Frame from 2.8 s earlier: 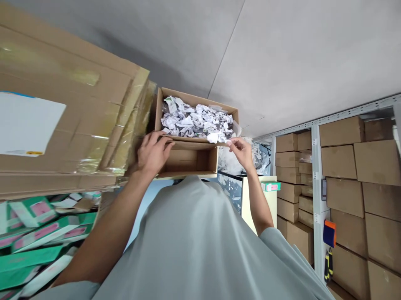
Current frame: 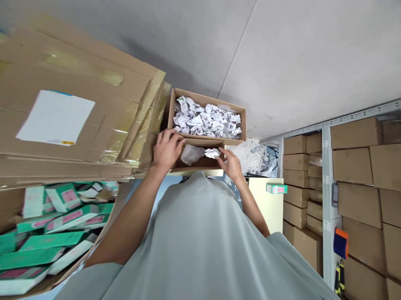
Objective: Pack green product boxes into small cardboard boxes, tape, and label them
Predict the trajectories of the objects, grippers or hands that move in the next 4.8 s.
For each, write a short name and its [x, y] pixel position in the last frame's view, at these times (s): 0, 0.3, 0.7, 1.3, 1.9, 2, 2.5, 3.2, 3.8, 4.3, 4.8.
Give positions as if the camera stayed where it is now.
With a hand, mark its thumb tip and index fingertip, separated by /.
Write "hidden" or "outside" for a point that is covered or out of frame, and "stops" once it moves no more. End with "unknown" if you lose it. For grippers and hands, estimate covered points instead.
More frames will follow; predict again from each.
small cardboard box: [198, 155] [199, 156] [222, 179] [264, 217] [270, 228] [271, 228] [272, 230] [273, 229] [273, 229] [278, 233] [271, 227]
green product box: [277, 188] [277, 188] [277, 188] [277, 188] [277, 188] [277, 188] [282, 194] [288, 241] [274, 231] [277, 230] [270, 222]
crumpled paper ball: hidden hidden [229, 168] [272, 218] [278, 230] [274, 228] [274, 228] hidden hidden hidden hidden
translucent white padding scrap: [192, 154] [192, 154] [217, 168] [273, 214] [281, 224] [275, 225] [275, 225] [275, 225] [275, 225] [275, 225] [264, 222]
crumpled paper ball: [212, 153] [213, 157] [237, 172] [272, 226] [275, 238] [274, 237] [274, 237] hidden hidden hidden hidden
left hand: [183, 142]/[185, 139] [183, 144]/[185, 141] [214, 160]/[215, 158] [281, 208]/[278, 206] [289, 213]/[288, 209] [283, 202]/[282, 196] [281, 199]/[278, 193] [279, 227]/[286, 230] [269, 222]/[273, 223] [274, 216]/[276, 214] [262, 212]/[264, 210]
right hand: [219, 157]/[218, 149] [224, 165]/[224, 167] [247, 190]/[244, 197] [280, 246]/[271, 249] [285, 257]/[276, 259] [286, 258]/[277, 257] [287, 260]/[282, 258] [290, 256]/[296, 251] [272, 242]/[274, 238] [278, 257]/[277, 255] [274, 249]/[275, 246]

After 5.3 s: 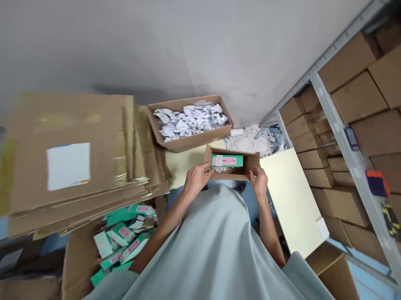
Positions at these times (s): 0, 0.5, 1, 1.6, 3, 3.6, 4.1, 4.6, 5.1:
small cardboard box: [232, 163] [195, 158] [194, 156] [191, 157] [196, 154] [199, 158] [240, 177] [296, 198] [307, 200]
green product box: [227, 161] [192, 158] [194, 155] [194, 155] [194, 155] [198, 155] [238, 175] [292, 194] [304, 197]
translucent white padding scrap: [219, 169] hidden hidden hidden hidden hidden [226, 180] [284, 193] [298, 195]
crumpled paper ball: hidden hidden [174, 117] [188, 138] [183, 158] [188, 160] [228, 171] [286, 186] [300, 188]
crumpled paper ball: hidden hidden hidden hidden [206, 146] [200, 156] [237, 170] [293, 189] [306, 193]
left hand: [211, 171]/[211, 162] [176, 169]/[176, 161] [170, 145]/[165, 138] [168, 146]/[166, 139] [168, 146]/[165, 139] [181, 173]/[183, 181] [218, 173]/[217, 180] [282, 185]/[277, 187] [296, 185]/[290, 187]
right hand: [252, 171]/[254, 166] [218, 151]/[217, 148] [180, 125]/[172, 119] [190, 141]/[188, 136] [203, 150]/[203, 138] [226, 156]/[227, 161] [257, 188]/[254, 196] [301, 217]/[293, 221] [309, 221]/[301, 222]

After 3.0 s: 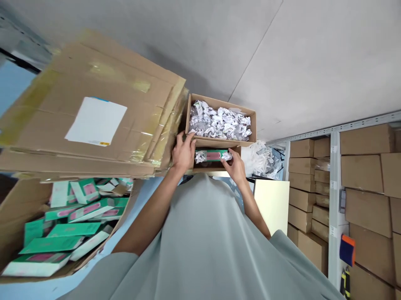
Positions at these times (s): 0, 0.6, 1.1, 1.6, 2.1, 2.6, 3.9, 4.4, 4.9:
small cardboard box: [214, 158] [215, 163] [250, 201] [296, 253] [302, 256] [306, 249] [306, 246] [307, 245] [340, 264]
green product box: [213, 155] [212, 157] [238, 191] [275, 229] [283, 236] [283, 231] hidden hidden hidden
translucent white padding scrap: hidden hidden [227, 192] [269, 226] [279, 232] [278, 226] hidden hidden hidden
crumpled paper ball: [200, 157] [201, 158] [231, 183] [273, 219] [283, 226] [281, 221] hidden hidden hidden
crumpled paper ball: [226, 156] [214, 159] [238, 186] [278, 225] [286, 232] [285, 227] hidden hidden hidden
left hand: [194, 141]/[193, 132] [191, 168]/[188, 175] [222, 183]/[218, 188] [271, 217]/[265, 216] [281, 222]/[274, 221] [280, 218]/[276, 217] [286, 220]/[285, 216] [286, 219]/[286, 217] [312, 234]/[314, 234]
right hand: [223, 159]/[226, 147] [236, 170]/[234, 173] [249, 212]/[243, 217] [274, 255]/[265, 255] [278, 261]/[271, 258] [289, 248]/[293, 251] [286, 251]/[284, 249] [286, 251]/[283, 247] [324, 251]/[323, 250]

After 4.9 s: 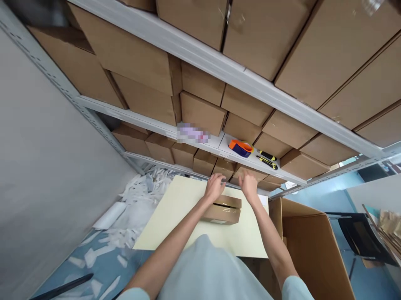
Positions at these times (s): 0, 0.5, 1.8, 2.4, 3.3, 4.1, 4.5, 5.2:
small cardboard box: [222, 210] [222, 210] [222, 210] [222, 210] [222, 210] [213, 201] [213, 203] [225, 206]
orange and blue tape dispenser: [241, 148] [239, 148] [231, 223] [231, 229] [233, 205] [231, 204] [230, 207] [233, 208]
left hand: [224, 183]/[226, 179] [234, 164]/[236, 159] [221, 214]/[224, 206] [225, 222]/[225, 227] [197, 201]/[196, 203] [204, 204]/[204, 205] [205, 203]/[204, 203] [209, 204]/[206, 202]
right hand: [240, 176]/[242, 174] [241, 155]/[243, 148] [224, 238]/[226, 232] [228, 247]/[230, 237] [232, 209]/[240, 211] [229, 207]/[238, 209] [227, 211]/[237, 211] [228, 212]/[237, 213]

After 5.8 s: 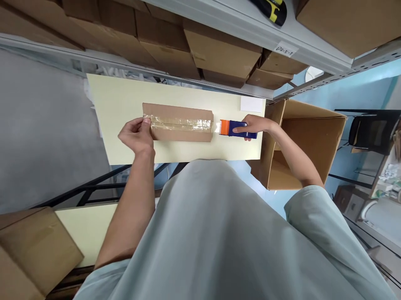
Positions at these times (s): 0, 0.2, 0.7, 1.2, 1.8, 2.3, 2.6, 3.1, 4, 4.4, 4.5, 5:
small cardboard box: [178, 123] [178, 124] [178, 125] [146, 129] [146, 129] [162, 122] [180, 120] [184, 123] [165, 122] [157, 126] [146, 127] [151, 120]
orange and blue tape dispenser: [237, 129] [236, 129] [236, 127] [215, 99] outside outside outside outside outside outside outside outside
left hand: [148, 121]/[144, 118] [148, 121]/[145, 115] [149, 122]/[141, 116] [199, 116]/[207, 98] outside [149, 116]/[129, 99] [176, 120]/[152, 113] [157, 114]/[148, 111] [142, 139]/[126, 124] [95, 120]/[82, 94] [90, 124]/[84, 99] [119, 134]/[130, 116]
right hand: [230, 136]/[243, 136] [229, 136]/[241, 136] [227, 132]/[232, 134] [213, 113]/[222, 102] outside [187, 95]/[200, 76] [184, 121]/[213, 110] [211, 117]/[215, 112] [181, 159]/[180, 156] outside outside outside

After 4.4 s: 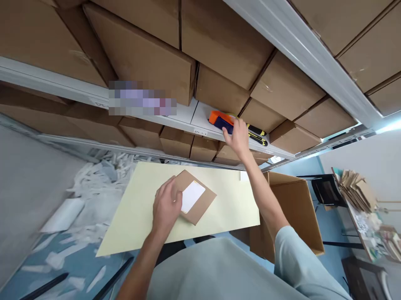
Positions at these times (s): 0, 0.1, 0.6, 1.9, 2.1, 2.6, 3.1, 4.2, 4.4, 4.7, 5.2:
orange and blue tape dispenser: [224, 122] [223, 122] [226, 117] [217, 221] [219, 220] [220, 225] [218, 226] [222, 207] [222, 210] [223, 211] [220, 214]
left hand: [179, 191]/[177, 177] [183, 192]/[183, 179] [201, 195]/[206, 185] [208, 233]/[207, 226] [209, 233]/[211, 231] [205, 243]/[203, 235] [201, 246]/[203, 240] [184, 221]/[184, 220] [186, 215]/[175, 212] [186, 214]/[178, 215] [201, 203]/[189, 205]
right hand: [222, 130]/[227, 123] [221, 123]/[228, 119] [222, 123]/[229, 119] [220, 238]/[218, 229] [223, 236]/[220, 226] [223, 241]/[225, 232] [221, 245]/[226, 235] [222, 218]/[224, 211] [221, 220]/[224, 214] [222, 221]/[225, 216] [224, 221]/[223, 219]

